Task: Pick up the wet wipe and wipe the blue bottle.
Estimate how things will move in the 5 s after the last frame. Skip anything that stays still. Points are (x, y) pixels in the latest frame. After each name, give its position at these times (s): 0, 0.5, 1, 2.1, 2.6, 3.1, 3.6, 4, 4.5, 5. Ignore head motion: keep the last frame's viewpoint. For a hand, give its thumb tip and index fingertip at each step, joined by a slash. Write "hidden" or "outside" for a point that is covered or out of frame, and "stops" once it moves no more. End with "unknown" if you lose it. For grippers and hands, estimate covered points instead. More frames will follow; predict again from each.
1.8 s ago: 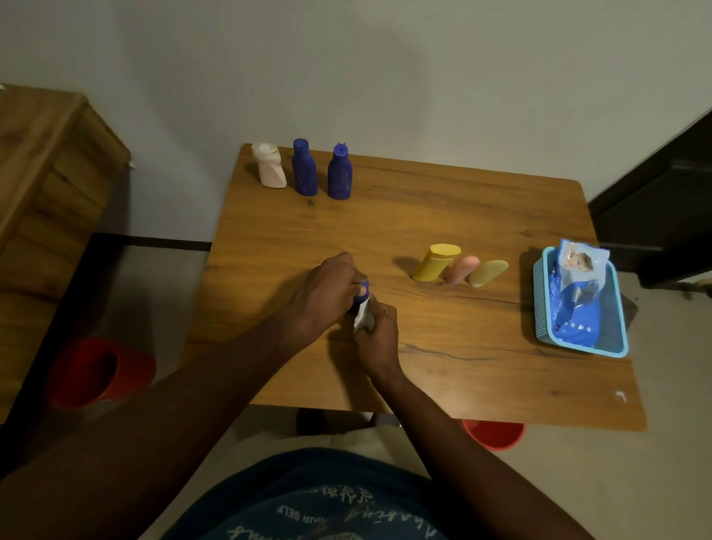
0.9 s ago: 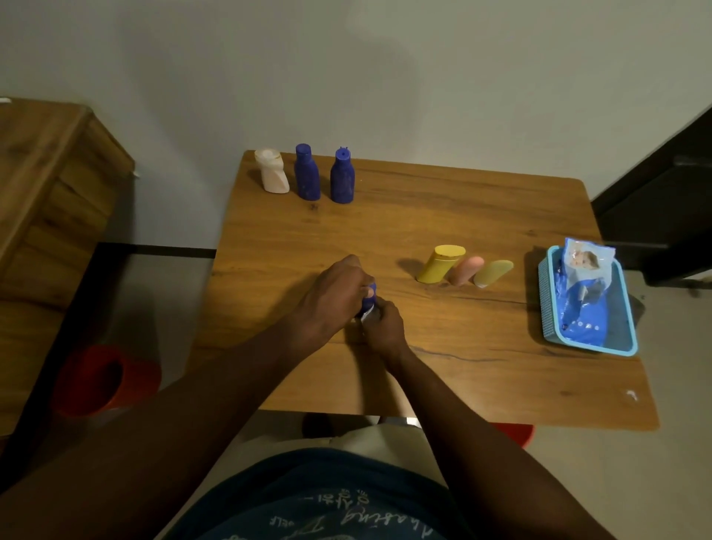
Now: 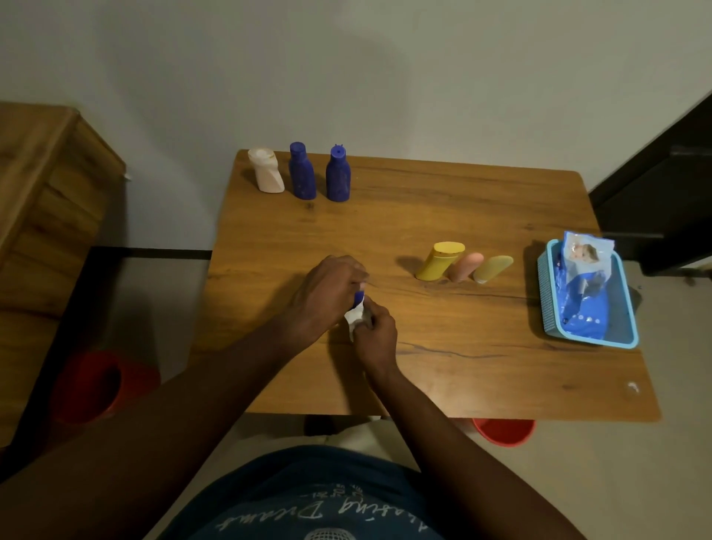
white wet wipe: (355, 317) (357, 308) (358, 306) (358, 303) (357, 297) (356, 303) (355, 310) (354, 315) (363, 308) (359, 294)
right hand: (358, 322)/(350, 305) (356, 302)/(348, 289) (355, 300)/(351, 282) (347, 310)/(350, 275) (339, 313)/(345, 278) (345, 314)/(344, 285) (340, 310)/(342, 286) (343, 318)/(346, 293) (365, 316)/(360, 292) (363, 297)/(353, 277)

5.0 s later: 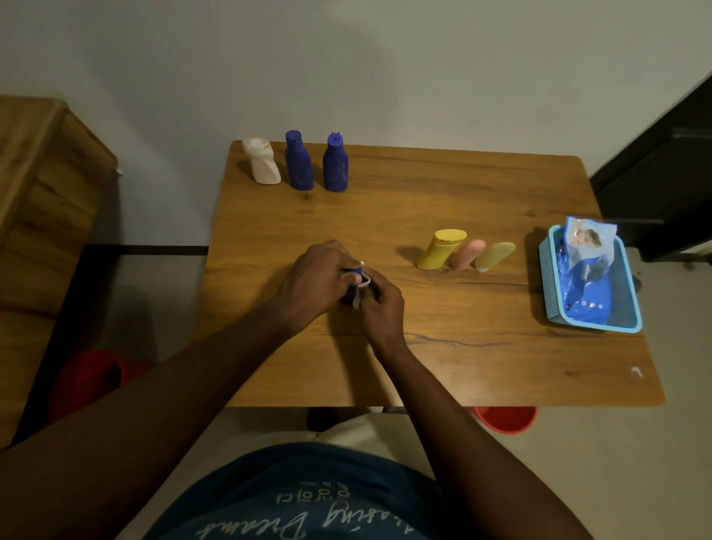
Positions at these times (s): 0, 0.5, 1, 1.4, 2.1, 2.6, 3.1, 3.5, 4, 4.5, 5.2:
white wet wipe: (360, 285) (363, 285) (365, 294) (364, 296) (359, 303) (359, 290) (356, 296) (349, 280) (360, 274) (361, 275) (365, 261)
left hand: (357, 273)/(361, 264) (358, 274)/(364, 270) (358, 277)/(361, 269) (348, 278)/(361, 269) (347, 278)/(356, 275) (347, 278)/(355, 272) (347, 279)/(355, 272) (347, 281)/(347, 235) (349, 286)/(349, 235) (358, 287)/(350, 233) (364, 285)/(347, 230)
right hand: (364, 288)/(354, 268) (366, 293)/(352, 269) (363, 293)/(350, 286) (365, 299)/(353, 289) (354, 298)/(344, 290) (351, 307)/(339, 288) (359, 299)/(346, 277) (363, 296)/(347, 270) (377, 286)/(349, 273) (375, 281)/(360, 264) (376, 278)/(351, 266)

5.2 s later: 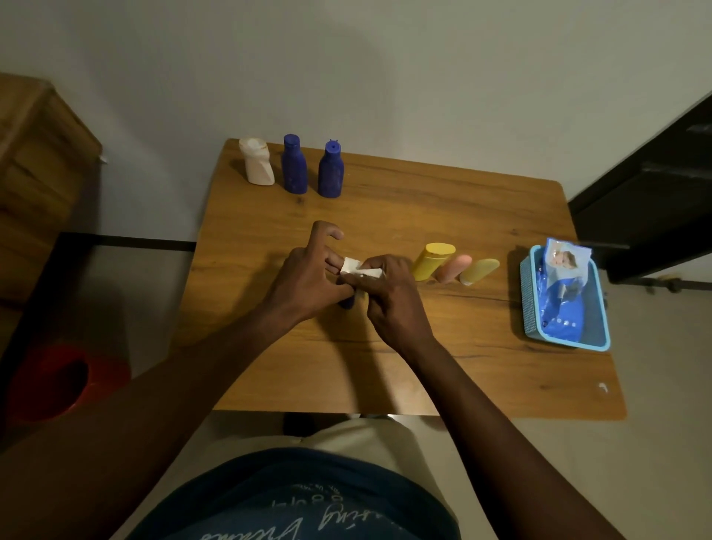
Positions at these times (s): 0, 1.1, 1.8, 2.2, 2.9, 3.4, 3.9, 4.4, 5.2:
blue bottle: (347, 295) (351, 269) (348, 263) (365, 237) (392, 253) (396, 255) stops
white wet wipe: (358, 269) (388, 287) (376, 288) (397, 292) (464, 191) (458, 191) (460, 185) (439, 159) (375, 157)
left hand: (356, 293)/(342, 237) (331, 236)/(318, 227) (333, 231)/(318, 226) (365, 213)/(346, 201) (411, 245)/(395, 231) (416, 249)/(402, 233) (423, 252)/(407, 231) (388, 172)/(384, 172) (344, 154)/(331, 135)
right hand: (368, 286)/(344, 273) (391, 289)/(388, 274) (380, 288)/(383, 275) (399, 295)/(402, 287) (472, 195)/(472, 185) (469, 191)/(468, 182) (469, 185)/(467, 173) (448, 157)/(446, 139) (379, 153)/(374, 151)

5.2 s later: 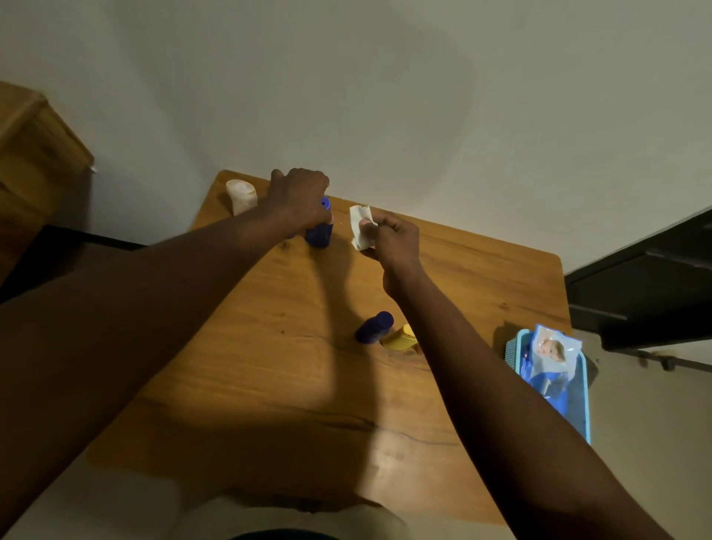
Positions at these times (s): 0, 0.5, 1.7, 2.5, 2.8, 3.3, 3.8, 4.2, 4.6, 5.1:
white wet wipe: (360, 227) (356, 229) (320, 338) (301, 322) (303, 316) (300, 307) (303, 316) (305, 319) (302, 332) (302, 336)
blue bottle with flip cap: (319, 227) (320, 225) (300, 320) (288, 326) (292, 326) (290, 326) (295, 321) stops
left hand: (331, 215)/(320, 192) (329, 205)/(319, 194) (309, 318)/(303, 299) (290, 302)/(298, 304) (294, 300)/(300, 301) (291, 300)/(299, 301) (291, 304)/(298, 303) (295, 305)/(297, 300) (296, 307)/(299, 305) (295, 309)/(299, 309)
right hand: (366, 225)/(362, 220) (363, 226)/(357, 221) (329, 334)/(319, 320) (317, 329)/(306, 312) (312, 331)/(305, 306) (305, 318)/(298, 292) (294, 346)/(291, 298) (291, 352)/(285, 315) (277, 372)/(293, 315) (284, 374)/(301, 311)

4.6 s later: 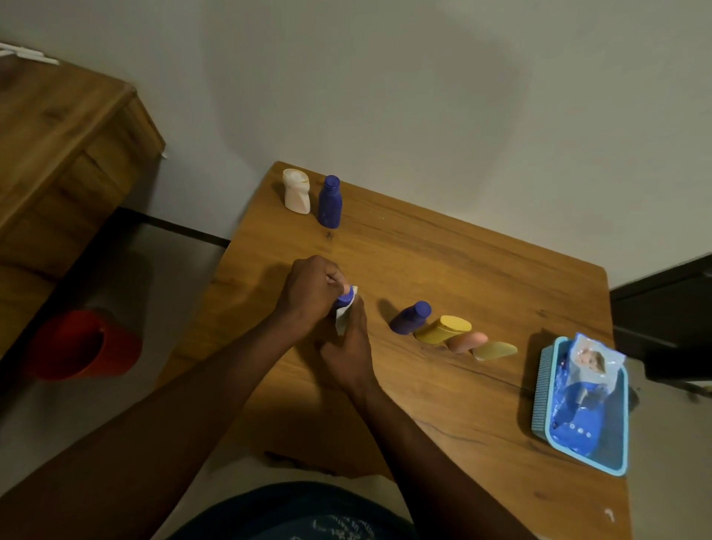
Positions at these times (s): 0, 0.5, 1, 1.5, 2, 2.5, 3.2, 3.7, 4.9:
white wet wipe: (345, 312) (345, 315) (350, 312) (352, 320) (355, 315) (350, 311) (343, 324) (348, 318) (356, 295)
left hand: (341, 288)/(344, 286) (341, 289)/(344, 289) (344, 286)/(349, 285) (343, 284)/(352, 279) (340, 285)/(349, 281) (346, 295)/(345, 289) (340, 288)/(338, 291) (355, 296)/(347, 286) (341, 292)/(348, 285)
right hand: (319, 345)/(338, 295) (326, 348)/(345, 292) (336, 333)/(342, 292) (353, 327)/(343, 324) (356, 321)/(343, 303) (334, 313)/(335, 294) (329, 328)/(331, 309) (328, 323)/(332, 308) (342, 312)/(341, 293)

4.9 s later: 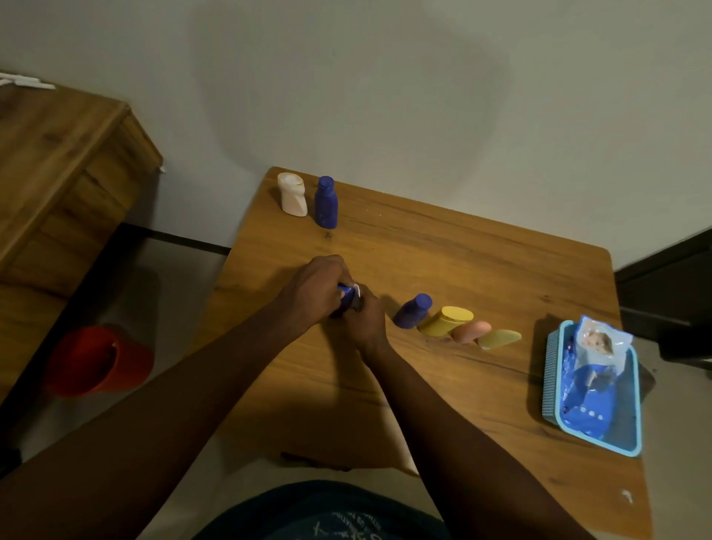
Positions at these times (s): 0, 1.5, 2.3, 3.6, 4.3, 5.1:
white wet wipe: (356, 292) (348, 312) (336, 316) (345, 290) hidden hidden
left hand: (341, 290)/(348, 283) (339, 293)/(350, 284) (341, 280)/(338, 281) (339, 284)/(335, 291) (339, 281)/(333, 282) (331, 281)/(329, 283)
right hand: (344, 310)/(341, 291) (346, 311)/(342, 297) (347, 318)/(341, 303) (335, 312)/(342, 274) (329, 297)/(331, 271) (324, 313)/(325, 291)

